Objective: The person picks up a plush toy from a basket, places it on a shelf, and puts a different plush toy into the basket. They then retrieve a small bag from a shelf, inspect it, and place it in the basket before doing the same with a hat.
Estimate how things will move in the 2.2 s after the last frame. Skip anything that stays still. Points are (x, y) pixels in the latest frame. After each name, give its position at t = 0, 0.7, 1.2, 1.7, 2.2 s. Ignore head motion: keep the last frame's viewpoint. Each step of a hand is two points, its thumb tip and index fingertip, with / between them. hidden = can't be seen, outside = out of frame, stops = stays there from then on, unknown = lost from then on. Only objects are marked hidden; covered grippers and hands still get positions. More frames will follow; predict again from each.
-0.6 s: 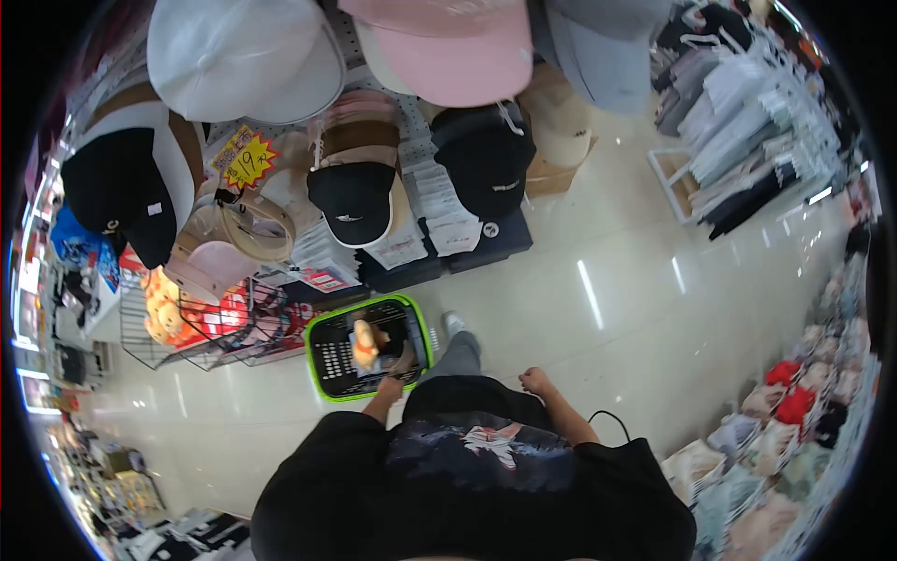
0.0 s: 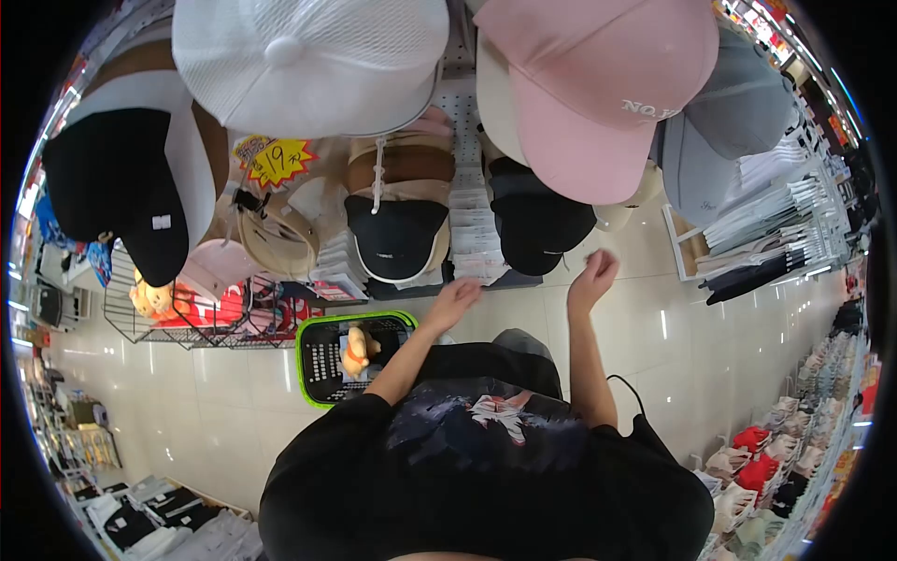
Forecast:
black baseball cap with white lettering: (540, 217) (543, 242) (506, 308) (523, 302) (551, 375)
left hand: (474, 293)/(478, 286) (531, 235)/(519, 223) (482, 237)/(480, 238) (476, 309)/(492, 301) (567, 417)/(571, 400)
right hand: (595, 254)/(596, 252) (588, 212)/(600, 202) (597, 252)/(609, 216) (586, 339)/(584, 298) (592, 365)/(593, 354)

